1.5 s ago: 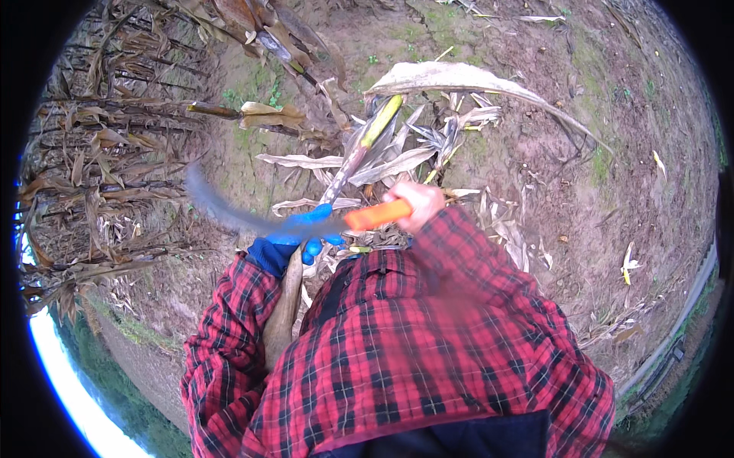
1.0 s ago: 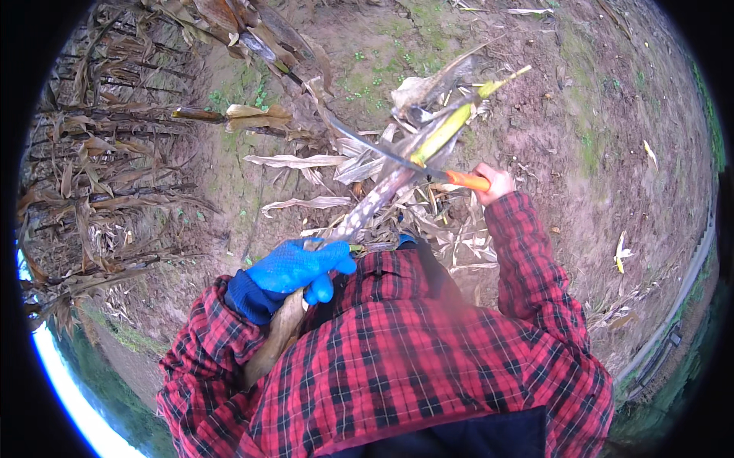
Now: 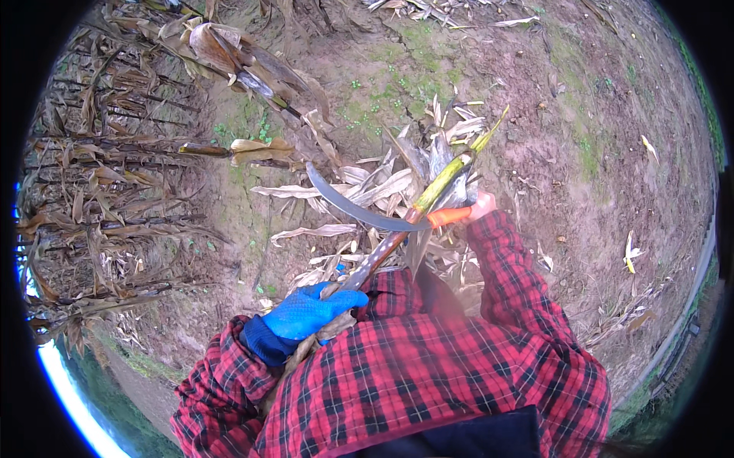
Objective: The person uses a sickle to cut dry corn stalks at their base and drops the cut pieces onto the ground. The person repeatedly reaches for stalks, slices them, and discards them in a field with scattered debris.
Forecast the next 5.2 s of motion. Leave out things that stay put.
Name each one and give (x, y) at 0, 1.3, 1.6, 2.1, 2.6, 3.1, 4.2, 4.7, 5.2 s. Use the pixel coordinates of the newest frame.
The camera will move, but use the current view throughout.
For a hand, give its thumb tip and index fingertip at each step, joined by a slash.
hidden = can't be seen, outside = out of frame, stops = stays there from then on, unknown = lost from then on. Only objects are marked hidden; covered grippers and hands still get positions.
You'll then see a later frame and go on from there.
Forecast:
sickle with orange handle: (422, 223) (391, 170) (410, 209) (492, 126) (475, 115) (479, 111) (512, 189) (362, 131) (424, 210)
long corn stalk with yellow-green end: (365, 270) (354, 219) (359, 260) (257, 183) (368, 199) (378, 211) (205, 250) (411, 174) (400, 197)
left hand: (353, 297)/(363, 301) (361, 248)/(362, 257) (357, 293)/(360, 304) (266, 201)/(255, 200) (339, 247)/(314, 189) (350, 244)/(337, 224) (222, 287)/(226, 282) (431, 137)/(399, 102) (399, 254)/(380, 229)
right hand: (456, 211)/(460, 203) (426, 194)/(431, 189) (441, 206)/(446, 196) (463, 175)/(470, 176) (470, 137)/(467, 149) (483, 128)/(470, 143) (511, 218)/(515, 214) (379, 206)/(370, 203) (415, 167)/(412, 175)

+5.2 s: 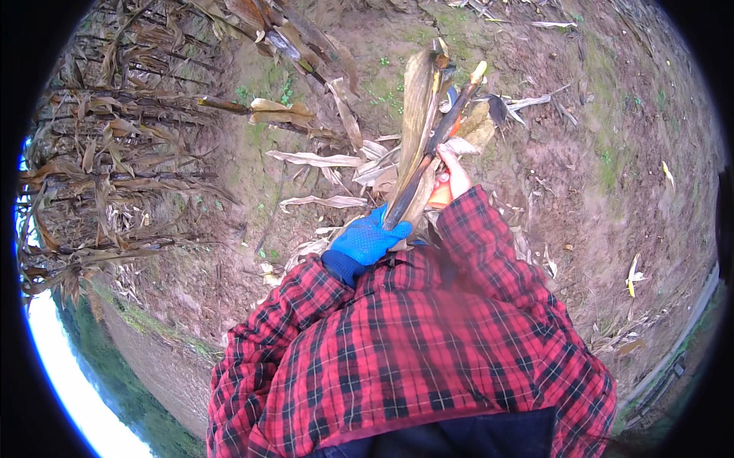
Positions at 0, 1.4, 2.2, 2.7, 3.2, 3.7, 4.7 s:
sickle with orange handle: (442, 189) (511, 188) (352, 126) (346, 135) (430, 166) (335, 132) (499, 170)
long corn stalk with yellow-green end: (419, 172) (373, 241) hidden hidden hidden hidden hidden
dark corn stalk with broad dry leaves: (279, 40) (279, 40) (243, 102) (264, 117) hidden hidden hidden
short corn stalk with tan husk: (272, 113) (272, 113) (272, 113) (272, 113) (272, 113) (254, 111) (286, 121)
left hand: (410, 230)/(394, 202) (306, 222)/(287, 192) (267, 84)/(267, 85) (296, 121)/(288, 120) (272, 252)/(252, 236) (229, 106)/(224, 101) (274, 257)/(261, 257)
right hand: (439, 144)/(434, 153) (507, 224)/(514, 215) (364, 172)/(365, 173) (363, 170)/(364, 180) (452, 211)/(453, 215) (352, 170)/(353, 178) (506, 209)/(502, 210)

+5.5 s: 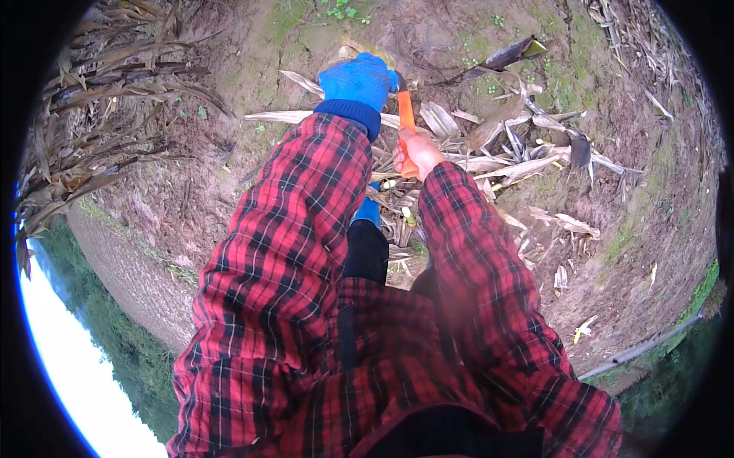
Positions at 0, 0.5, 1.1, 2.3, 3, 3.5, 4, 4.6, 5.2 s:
sickle with orange handle: (404, 95) (475, 223) (498, 108) (465, 172) (418, 110) (475, 193) (477, 127) (483, 220) (512, 248)
short corn stalk with tan husk: (361, 57) (341, 99) hidden hidden hidden hidden hidden hidden hidden
green corn stalk stub with dry leaves: hidden hidden hidden (411, 92) (380, 87) (370, 190) (386, 175) stops
dark corn stalk stub: (495, 62) (495, 62) (505, 42) hidden hidden hidden (433, 70) (351, 112) (378, 144)
left hand: (391, 81)/(372, 74) (325, 142)/(316, 124) (520, 55)/(488, 40) (405, 95)/(392, 69) (371, 96)/(360, 81) (350, 213)/(341, 195) (443, 60)/(438, 58) (306, 144)/(289, 144) (299, 211)/(287, 185)
right hand: (402, 131)/(403, 144) (486, 272)/(480, 279) (494, 150)/(485, 162) (458, 214)/(452, 223) (405, 130)/(404, 142) (455, 225)/(451, 230) (462, 145)/(455, 153) (471, 244)/(463, 252) (493, 279)/(485, 289)

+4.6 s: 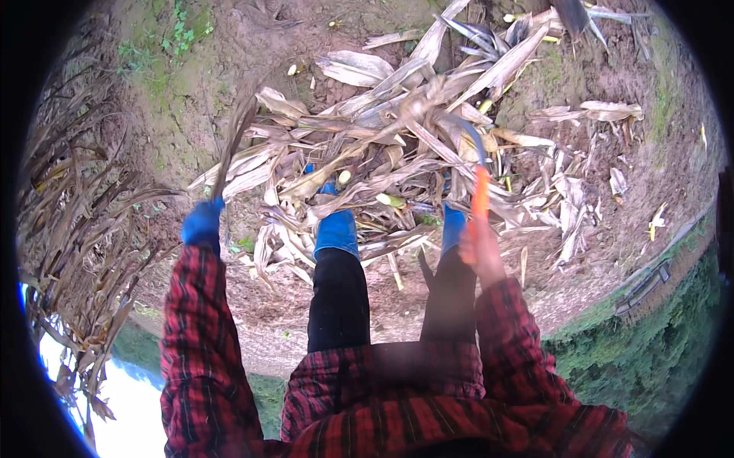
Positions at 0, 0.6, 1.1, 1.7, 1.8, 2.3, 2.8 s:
sickle with orange handle: (482, 169) (532, 221) (388, 34) hidden hidden hidden hidden
dark corn stalk stub: (233, 143) (256, 176) (256, 176) hidden hidden hidden hidden
left hand: (218, 207)/(208, 215) (238, 291)/(216, 270) (186, 298)/(185, 278) unknown
right hand: (478, 212)/(471, 227) (517, 279)/(509, 294) (436, 306)/(446, 307) unknown

